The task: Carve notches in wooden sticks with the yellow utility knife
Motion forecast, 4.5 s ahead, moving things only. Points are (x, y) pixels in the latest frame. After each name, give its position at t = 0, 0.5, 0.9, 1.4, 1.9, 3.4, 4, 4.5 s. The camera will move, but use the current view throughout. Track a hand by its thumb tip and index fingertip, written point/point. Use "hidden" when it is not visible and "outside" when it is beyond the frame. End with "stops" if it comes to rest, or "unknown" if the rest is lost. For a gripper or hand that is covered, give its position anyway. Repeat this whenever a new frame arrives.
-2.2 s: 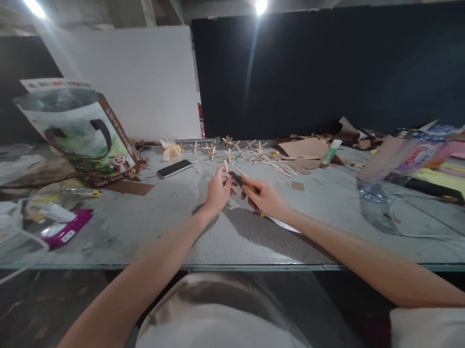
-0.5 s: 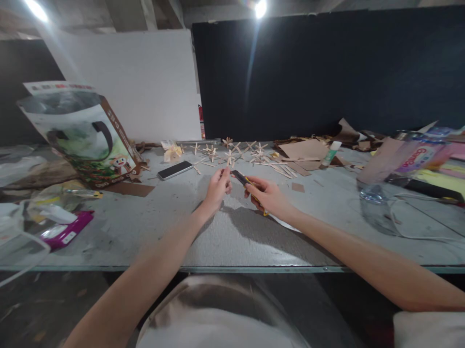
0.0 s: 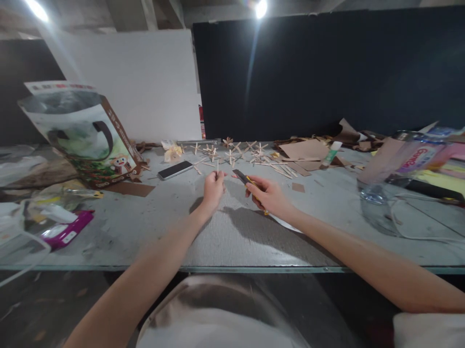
yellow and black utility knife: (250, 188) (252, 181) (251, 182) (251, 182) (251, 182) (249, 186) (244, 196) (244, 194)
small wooden stick: (218, 169) (223, 172) (224, 166) (229, 169) (231, 171) (233, 174) (231, 174) (230, 170)
left hand: (224, 167)/(224, 177) (232, 164)/(226, 174) (229, 165)/(226, 169) (235, 166)/(228, 173) (236, 169)/(229, 176) (232, 175)/(230, 178) (230, 173)/(228, 177) (230, 169)/(226, 175)
right hand: (244, 184)/(239, 186) (246, 182)/(241, 183) (247, 183)/(241, 177) (247, 184)/(241, 175) (248, 184)/(242, 174) (243, 185)/(236, 178) (239, 188)/(229, 181) (239, 188)/(230, 178)

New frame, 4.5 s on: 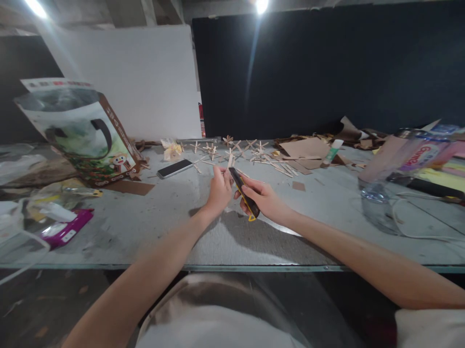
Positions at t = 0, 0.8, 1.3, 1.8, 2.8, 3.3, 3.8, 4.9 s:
yellow and black utility knife: (244, 192) (247, 190) (247, 189) (249, 186) (248, 182) stops
left hand: (230, 167)/(226, 174) (228, 167)/(226, 173) (223, 167)/(222, 180) (229, 167)/(230, 174) (232, 170)/(232, 176) (232, 175)/(231, 177) (231, 178)/(232, 174) (231, 172)/(230, 169)
right hand: (239, 187)/(230, 177) (244, 185)/(233, 174) (245, 185)/(236, 175) (246, 184)/(238, 172) (248, 186)/(241, 173) (243, 186)/(234, 185) (241, 188)/(233, 186) (244, 188)/(236, 176)

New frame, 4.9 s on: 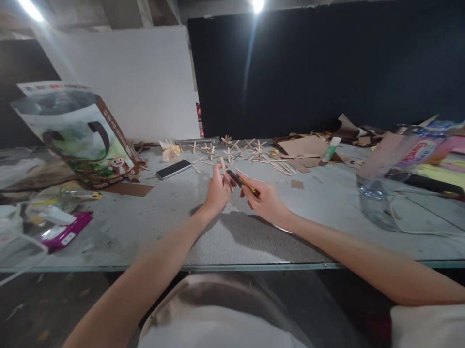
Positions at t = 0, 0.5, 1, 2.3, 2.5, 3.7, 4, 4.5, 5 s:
right hand: (242, 187)/(234, 176) (243, 188)/(234, 176) (237, 190)/(228, 184) (242, 188)/(235, 176) (243, 188)/(235, 176) (242, 191)/(232, 178) (242, 191)/(232, 179) (247, 190)/(235, 178) (247, 185)/(239, 173)

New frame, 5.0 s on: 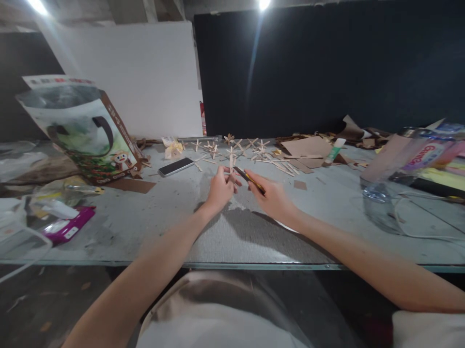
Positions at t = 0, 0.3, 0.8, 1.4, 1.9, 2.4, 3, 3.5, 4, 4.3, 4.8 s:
yellow and black utility knife: (250, 180) (250, 180) (249, 182) (248, 190) (251, 181) (249, 180) (246, 186) (251, 179) stops

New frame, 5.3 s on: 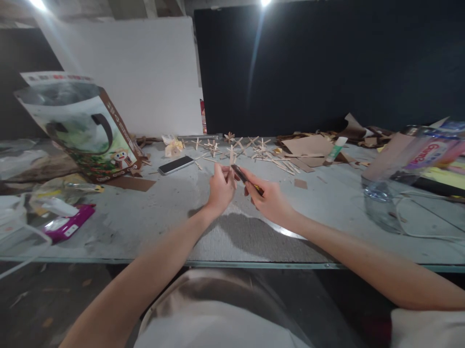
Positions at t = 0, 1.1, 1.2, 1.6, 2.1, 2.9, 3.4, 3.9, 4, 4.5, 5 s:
yellow and black utility knife: (248, 180) (246, 191) (246, 189) (249, 183) (250, 183) (247, 180) (246, 180) (247, 180) (247, 181) (248, 186) (249, 177)
right hand: (247, 185)/(235, 171) (242, 184)/(231, 170) (244, 183)/(234, 169) (247, 185)/(237, 173) (247, 186)/(236, 174) (245, 185)/(236, 174) (243, 183)/(235, 180) (242, 186)/(234, 178) (244, 186)/(234, 176) (250, 190)/(237, 175) (257, 188)/(240, 174)

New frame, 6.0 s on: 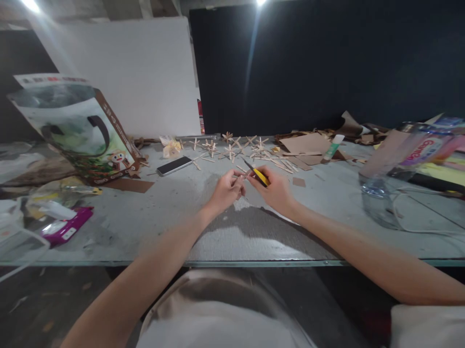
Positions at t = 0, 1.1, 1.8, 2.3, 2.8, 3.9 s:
small wooden stick: (240, 176) (240, 177) (242, 174) (231, 165) (234, 166) (235, 169)
left hand: (247, 174)/(243, 180) (245, 181)/(244, 183) (243, 176)/(243, 180) (231, 168)/(232, 169) (233, 169)/(234, 172) (234, 171)/(239, 178)
right hand: (247, 177)/(250, 177) (246, 181)/(247, 183) (249, 175)/(252, 177) (250, 177)/(250, 170) (247, 182)/(241, 174) (248, 180)/(240, 167)

